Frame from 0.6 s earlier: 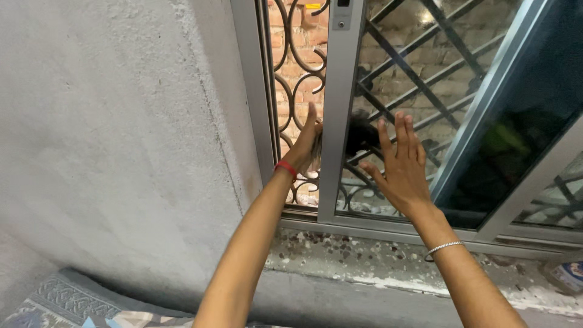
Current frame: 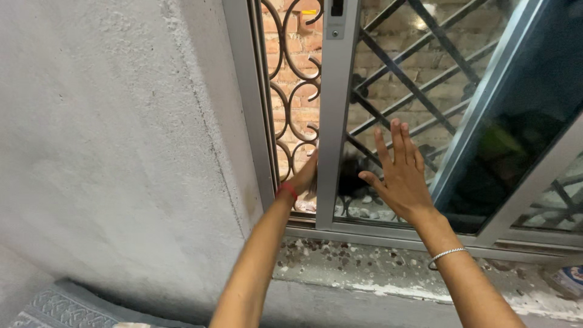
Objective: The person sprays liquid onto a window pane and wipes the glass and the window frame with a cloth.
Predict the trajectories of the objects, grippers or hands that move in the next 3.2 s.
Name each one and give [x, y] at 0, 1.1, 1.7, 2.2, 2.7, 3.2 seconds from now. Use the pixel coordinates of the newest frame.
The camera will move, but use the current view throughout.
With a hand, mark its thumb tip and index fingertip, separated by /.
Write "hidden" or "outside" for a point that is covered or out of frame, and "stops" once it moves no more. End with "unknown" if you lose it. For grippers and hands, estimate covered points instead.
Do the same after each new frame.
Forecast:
grey-brown cloth: [348, 176] [346, 184] [345, 208] [346, 179] [339, 209] [411, 189]
left hand: [317, 142]/[333, 145] [315, 154]/[332, 157] [315, 180]/[331, 182] [310, 134]/[326, 133] [316, 192]/[332, 189] [341, 180]/[341, 174]
right hand: [362, 176]/[378, 130] [361, 179]/[377, 134] [360, 180]/[375, 134] [360, 182]/[377, 135] [343, 244]/[354, 209] [444, 194]/[450, 188]

